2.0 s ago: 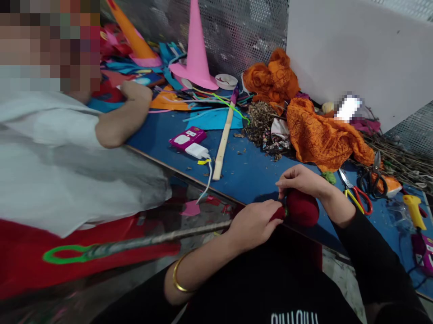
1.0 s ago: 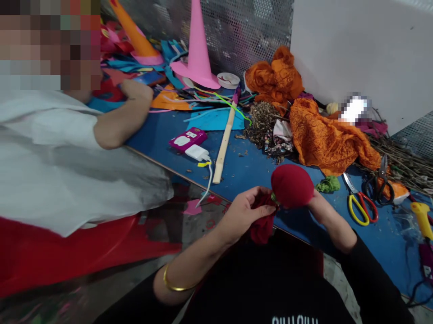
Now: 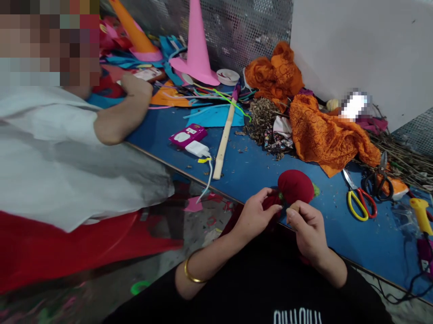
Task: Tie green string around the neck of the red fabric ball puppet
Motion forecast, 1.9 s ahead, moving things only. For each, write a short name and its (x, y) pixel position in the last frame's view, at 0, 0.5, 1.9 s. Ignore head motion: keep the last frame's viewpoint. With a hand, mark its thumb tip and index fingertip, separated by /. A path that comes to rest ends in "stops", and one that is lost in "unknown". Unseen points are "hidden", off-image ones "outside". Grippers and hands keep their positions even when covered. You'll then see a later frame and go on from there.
right hand: (287, 209)/(290, 226) (293, 216)/(289, 227) unknown

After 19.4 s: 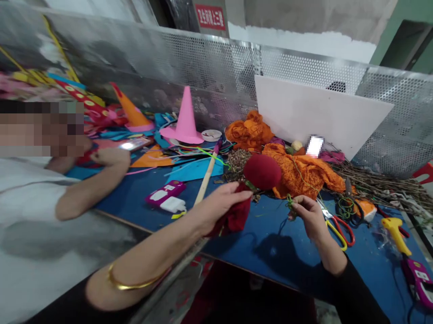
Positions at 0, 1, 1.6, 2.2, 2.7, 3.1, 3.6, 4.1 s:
red fabric ball puppet on a stick: (262, 173) (275, 192) (272, 191) (268, 189) (267, 187) (274, 193) (268, 191) (269, 192)
green string: (290, 203) (279, 217) (278, 217) (279, 217) (280, 216) (275, 227) (275, 221) (278, 219)
left hand: (260, 195)/(255, 191) (274, 214)/(273, 213) (275, 212)/(269, 214) (272, 211)/(265, 215) (271, 208)/(264, 211) (275, 216)/(270, 216) (269, 214)/(262, 215) (272, 213)/(264, 214)
right hand: (292, 204)/(293, 207) (285, 211)/(286, 216) (283, 214)/(283, 220) (285, 211)/(286, 218) (288, 212)/(290, 219) (276, 218)/(276, 216) (280, 212)/(278, 205) (281, 213)/(283, 219)

